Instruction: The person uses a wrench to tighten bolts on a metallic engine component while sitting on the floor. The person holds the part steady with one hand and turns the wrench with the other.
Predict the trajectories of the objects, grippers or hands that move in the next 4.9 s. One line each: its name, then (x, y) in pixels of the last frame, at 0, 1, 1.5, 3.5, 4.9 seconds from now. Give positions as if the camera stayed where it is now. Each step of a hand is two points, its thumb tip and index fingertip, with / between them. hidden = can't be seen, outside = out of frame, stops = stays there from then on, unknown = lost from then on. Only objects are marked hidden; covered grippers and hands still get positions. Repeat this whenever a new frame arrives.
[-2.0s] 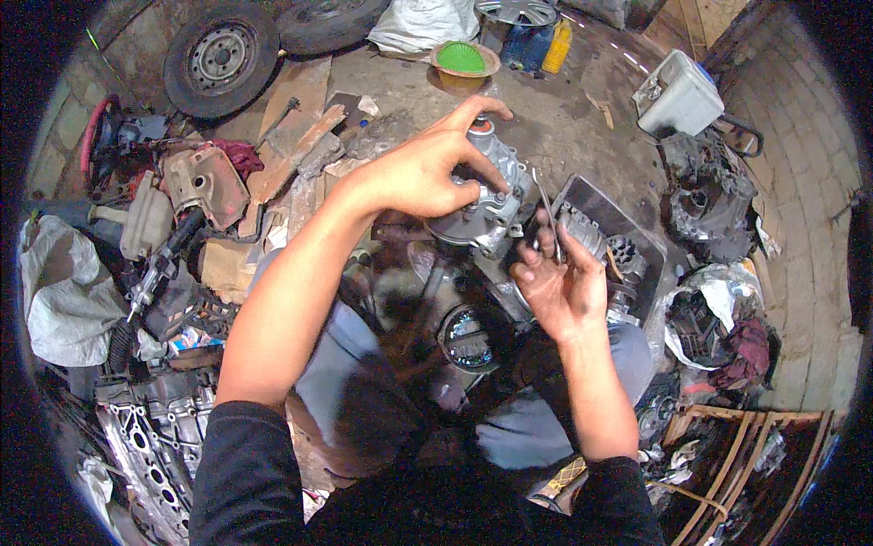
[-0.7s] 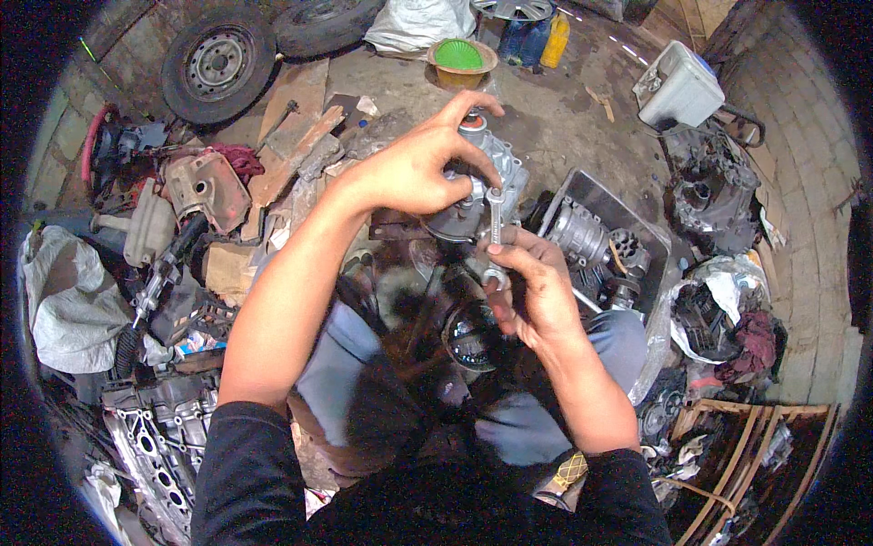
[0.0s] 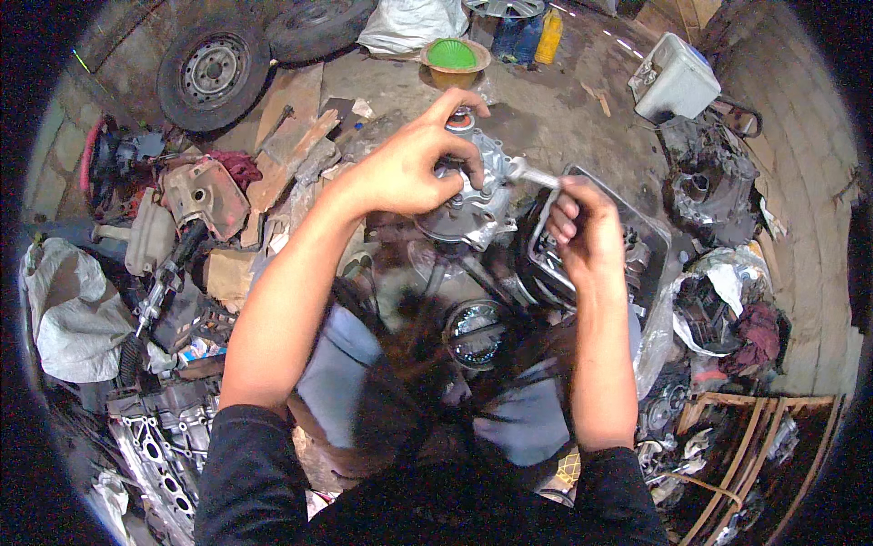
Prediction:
silver open-end wrench: (544, 180) (483, 242) (467, 235) (532, 219) (484, 237)
right hand: (571, 183)/(565, 182) (473, 262)/(453, 282) (459, 249)/(431, 267) (547, 236)/(544, 217) (477, 283)/(484, 239)

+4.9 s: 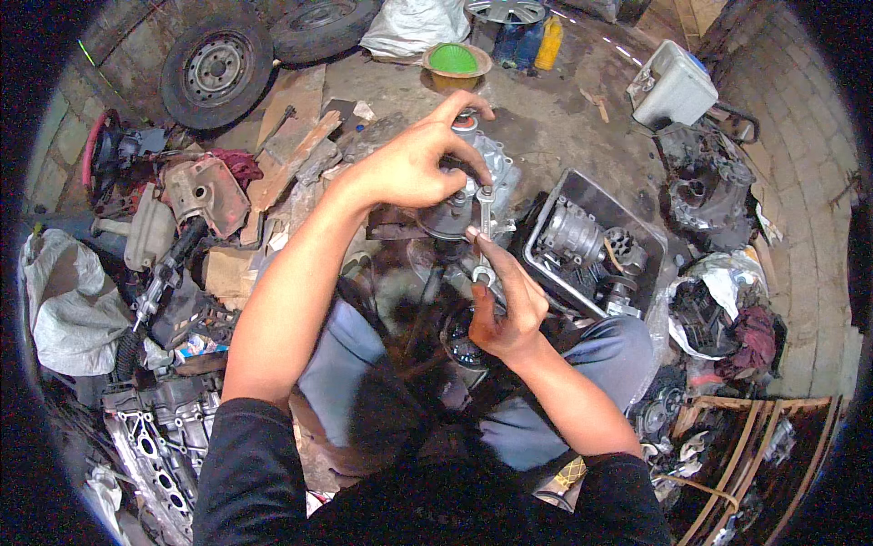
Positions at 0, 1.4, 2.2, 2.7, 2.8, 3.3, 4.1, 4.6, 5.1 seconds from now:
silver open-end wrench: (484, 235) (530, 215) (493, 236) (500, 233) (505, 232) (526, 201) (499, 150) (537, 136) (553, 185)
left hand: (448, 183)/(487, 178) (462, 184)/(485, 178) (453, 184)/(484, 180) (455, 184)/(485, 179) (454, 184)/(485, 179) (454, 176)/(482, 166) (442, 126)/(468, 93) (446, 107)/(459, 86) (464, 111)/(478, 97)
right hand: (477, 280)/(484, 236) (577, 232)/(549, 217) (494, 275)/(500, 245) (496, 270)/(509, 237) (501, 265)/(511, 233) (547, 211)/(545, 199) (502, 146)/(523, 118) (548, 120)/(560, 100) (569, 191)/(557, 192)

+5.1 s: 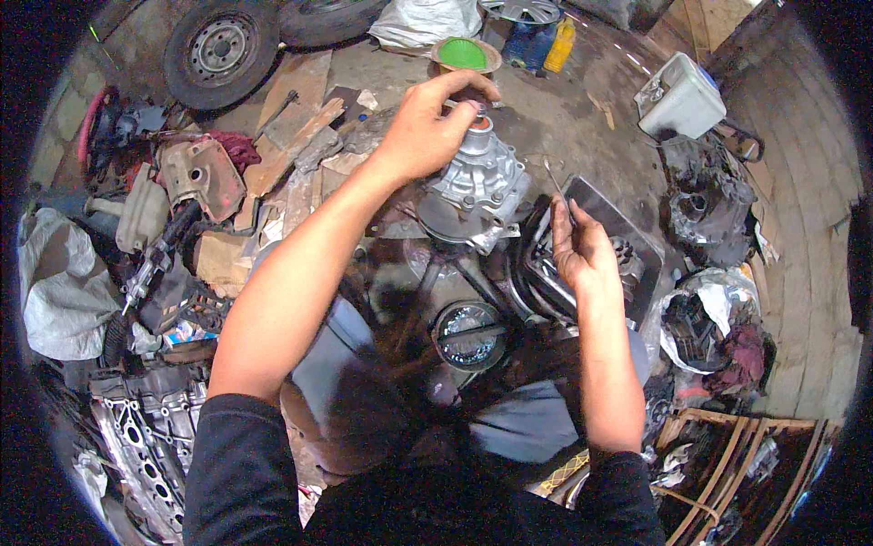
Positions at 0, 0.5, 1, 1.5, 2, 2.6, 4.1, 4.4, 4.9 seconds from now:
silver open-end wrench: (558, 191) (506, 264) (476, 245) (476, 236) (494, 242) (524, 229) (513, 176) (514, 167) (553, 186)
left hand: (476, 110)/(492, 96) (502, 132)/(506, 118) (505, 134)/(507, 119) (506, 137)/(506, 121) (504, 139)/(505, 122) (508, 139)/(508, 124) (503, 103)/(510, 117) (494, 108)/(499, 117) (496, 145)/(489, 125)
right hand: (574, 198)/(561, 199) (501, 278)/(491, 261) (468, 250)/(460, 245) (473, 233)/(454, 226) (491, 237)/(481, 244) (519, 235)/(539, 214) (532, 181)/(521, 165) (541, 175)/(518, 151) (552, 196)/(569, 179)

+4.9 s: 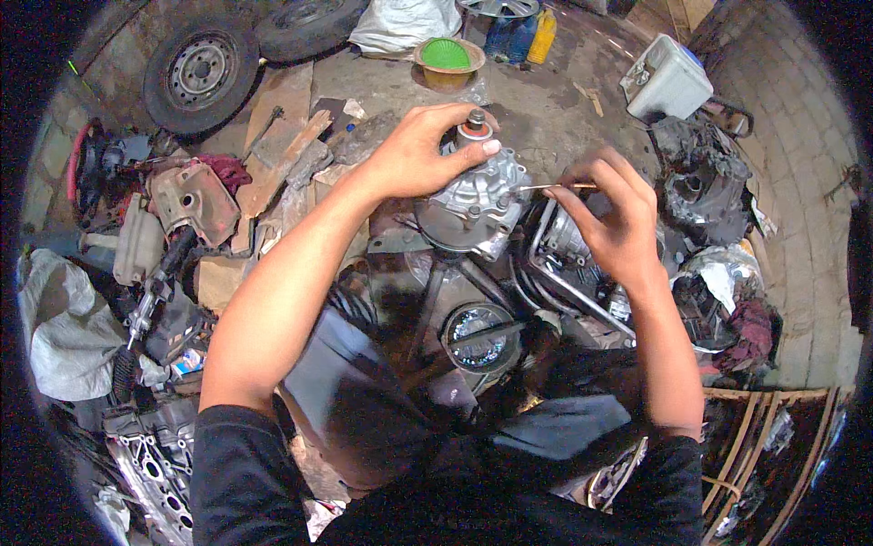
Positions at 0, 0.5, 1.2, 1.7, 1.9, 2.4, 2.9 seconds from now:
silver open-end wrench: (557, 187) (536, 237) (524, 239) (495, 248) (503, 248) (543, 221) (515, 174)
right hand: (556, 197)/(572, 179) (548, 270)/(547, 248) (528, 279)/(527, 259) (495, 281)/(492, 264) (503, 280)/(500, 260) (561, 254)/(554, 223) (537, 185)/(528, 170)

